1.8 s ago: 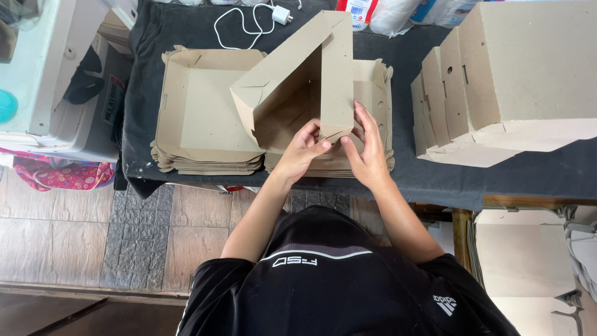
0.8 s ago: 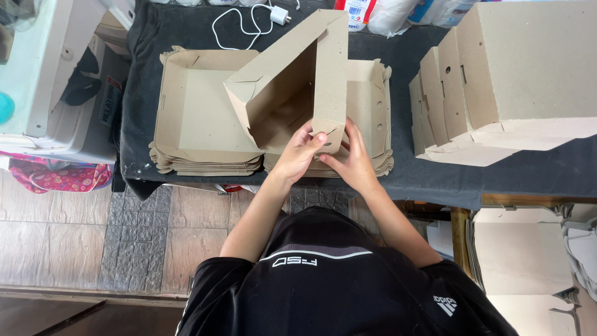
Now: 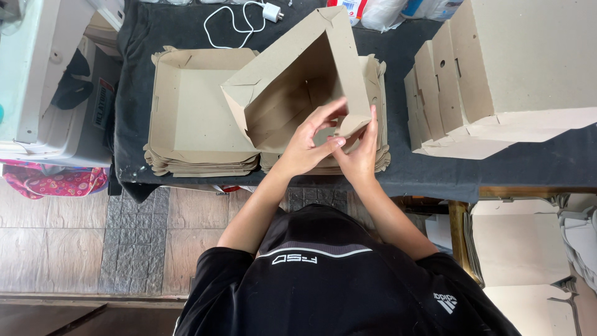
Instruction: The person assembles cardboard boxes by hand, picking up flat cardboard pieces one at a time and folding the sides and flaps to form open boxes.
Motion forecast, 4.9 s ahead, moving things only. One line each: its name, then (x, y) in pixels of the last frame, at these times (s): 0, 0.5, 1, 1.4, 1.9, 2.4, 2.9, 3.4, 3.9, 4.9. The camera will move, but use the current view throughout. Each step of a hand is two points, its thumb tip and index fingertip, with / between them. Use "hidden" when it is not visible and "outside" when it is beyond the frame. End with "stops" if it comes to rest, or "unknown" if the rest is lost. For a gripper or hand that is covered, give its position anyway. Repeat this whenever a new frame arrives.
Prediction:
brown cardboard box with hinged lid: (298, 82) (305, 84) (296, 83) (289, 80) (288, 79) (291, 79) (293, 79) (297, 84) (292, 89) (290, 100)
left hand: (347, 140)/(344, 101) (326, 161)/(328, 151) (332, 151)/(334, 149) (336, 142)/(339, 141) (337, 135)/(337, 131) (336, 133)/(341, 132) (338, 134)/(346, 127) (346, 164)/(356, 127) (337, 150)/(346, 112) (304, 153)/(305, 146)
right hand: (330, 137)/(378, 107) (335, 149)/(366, 120) (343, 146)/(368, 115) (333, 155)/(364, 117) (333, 151)/(363, 118) (337, 152)/(365, 117) (336, 161)/(360, 122) (335, 160)/(366, 122) (331, 142)/(366, 109) (308, 149)/(329, 135)

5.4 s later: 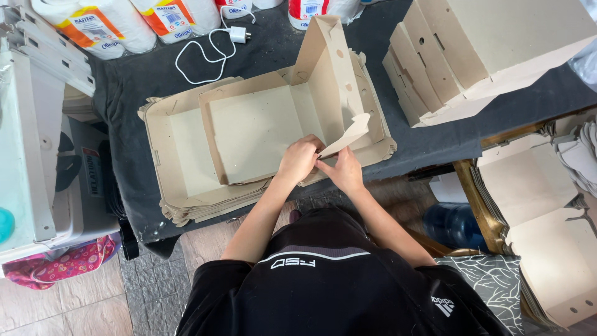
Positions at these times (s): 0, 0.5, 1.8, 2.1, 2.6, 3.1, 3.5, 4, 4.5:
brown cardboard box with hinged lid: (297, 114) (301, 116) (310, 116) stops
left hand: (317, 156)/(321, 152) (334, 155)/(331, 151) (311, 80)/(306, 81) (310, 85)/(307, 83) (314, 83)/(309, 85) (314, 79)/(308, 85) stops
right hand: (315, 162)/(335, 146) (319, 164)/(345, 137) (342, 129)/(350, 109) (313, 104)/(321, 74) (323, 85)/(322, 69) (317, 95)/(315, 73) (311, 130)/(309, 107) (316, 161)/(316, 136) (336, 174)/(335, 153)

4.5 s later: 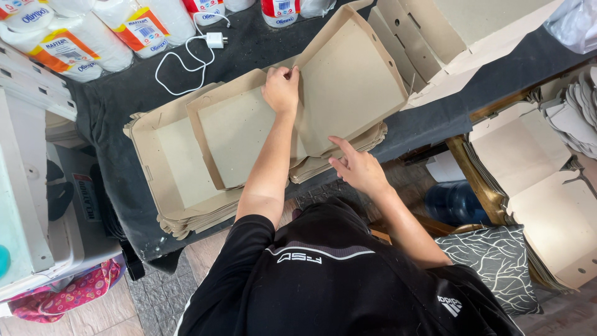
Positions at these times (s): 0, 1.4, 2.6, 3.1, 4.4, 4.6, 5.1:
brown cardboard box with hinged lid: (298, 108) (291, 109) (265, 128) (266, 126) (260, 130) (260, 130) (255, 133)
left hand: (296, 70)/(292, 75) (282, 68)/(283, 68) (304, 90)/(295, 69) (305, 84)/(291, 62) (302, 131)/(302, 121) (265, 156)/(264, 149) (207, 212)/(212, 203)
right hand: (333, 161)/(330, 141) (327, 159)/(328, 151) (342, 136)/(345, 117) (345, 142)/(352, 121) (334, 151)/(332, 134) (324, 155)/(321, 142) (296, 167)/(288, 156)

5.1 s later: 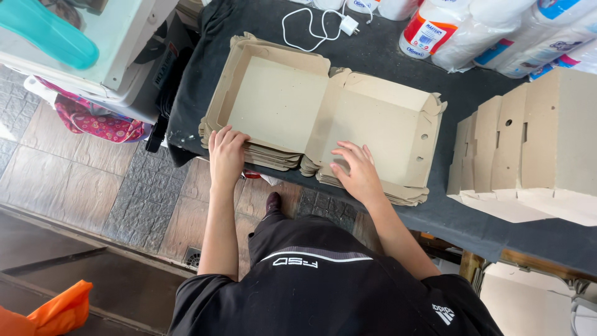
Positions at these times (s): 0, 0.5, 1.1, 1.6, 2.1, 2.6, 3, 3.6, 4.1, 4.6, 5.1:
brown cardboard box with hinged lid: (322, 117) (318, 115) (311, 115) (310, 114) (309, 114) (310, 112) (308, 111) (314, 115) stops
left hand: (240, 144)/(248, 141) (237, 137)/(241, 137) (227, 130)/(234, 135) (236, 133)/(240, 135) (229, 137)/(231, 136) (226, 126)/(226, 125) (223, 121)/(223, 120) (254, 56)/(257, 42) (267, 56)/(265, 51) (270, 55)/(264, 50) (253, 54)/(246, 47)
right hand: (331, 166)/(332, 154) (283, 147)/(281, 135) (248, 130)/(249, 126) (247, 135)/(250, 126) (247, 140)/(251, 128) (245, 147)/(252, 127) (248, 134)/(253, 126) (264, 100)/(262, 91) (268, 100)/(269, 91) stops

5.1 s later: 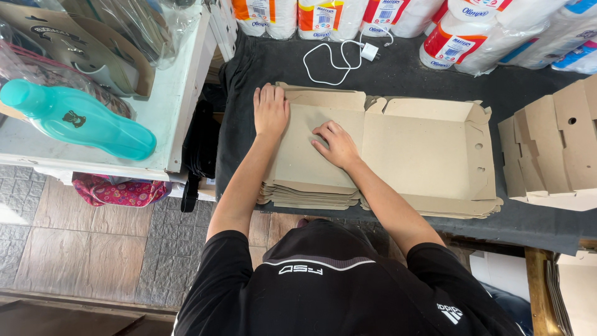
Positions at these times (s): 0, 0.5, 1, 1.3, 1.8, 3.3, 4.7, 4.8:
left hand: (287, 100)/(280, 94) (290, 104)/(282, 104) (289, 107)/(292, 91) (288, 109)/(293, 92) (301, 162)/(294, 138) (337, 178)/(339, 163) (578, 191)/outside (591, 192)/outside
right hand: (314, 142)/(313, 133) (315, 141)/(314, 133) (314, 141)/(314, 133) (313, 141)/(314, 133) (313, 141)/(312, 133) (350, 171)/(344, 159) (557, 212)/(567, 201) (564, 214)/(567, 202)

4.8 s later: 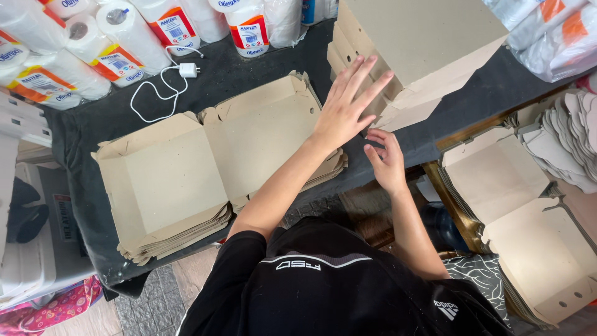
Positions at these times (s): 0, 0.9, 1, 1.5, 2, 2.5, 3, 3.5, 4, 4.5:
brown cardboard box with hinged lid: (422, 35) (415, 49) (412, 54) (368, 57) (309, 80) (277, 117) (272, 112) (273, 109) (263, 103) (249, 114)
left hand: (376, 116)/(388, 74) (374, 91)/(385, 80) (369, 99)/(381, 84) (326, 140)/(309, 112) (268, 162)/(239, 149) (253, 197)/(219, 189) (246, 197)/(215, 175) (236, 190)/(207, 177) (226, 194)/(192, 182) (183, 206)/(151, 190)
right hand: (367, 145)/(370, 131) (367, 141)/(370, 127) (364, 141)/(369, 126) (345, 139)/(367, 106) (291, 159)/(311, 117) (252, 187)/(254, 142) (252, 182)/(243, 155) (264, 164)/(247, 153) (251, 171)/(260, 140) (266, 150)/(262, 130)

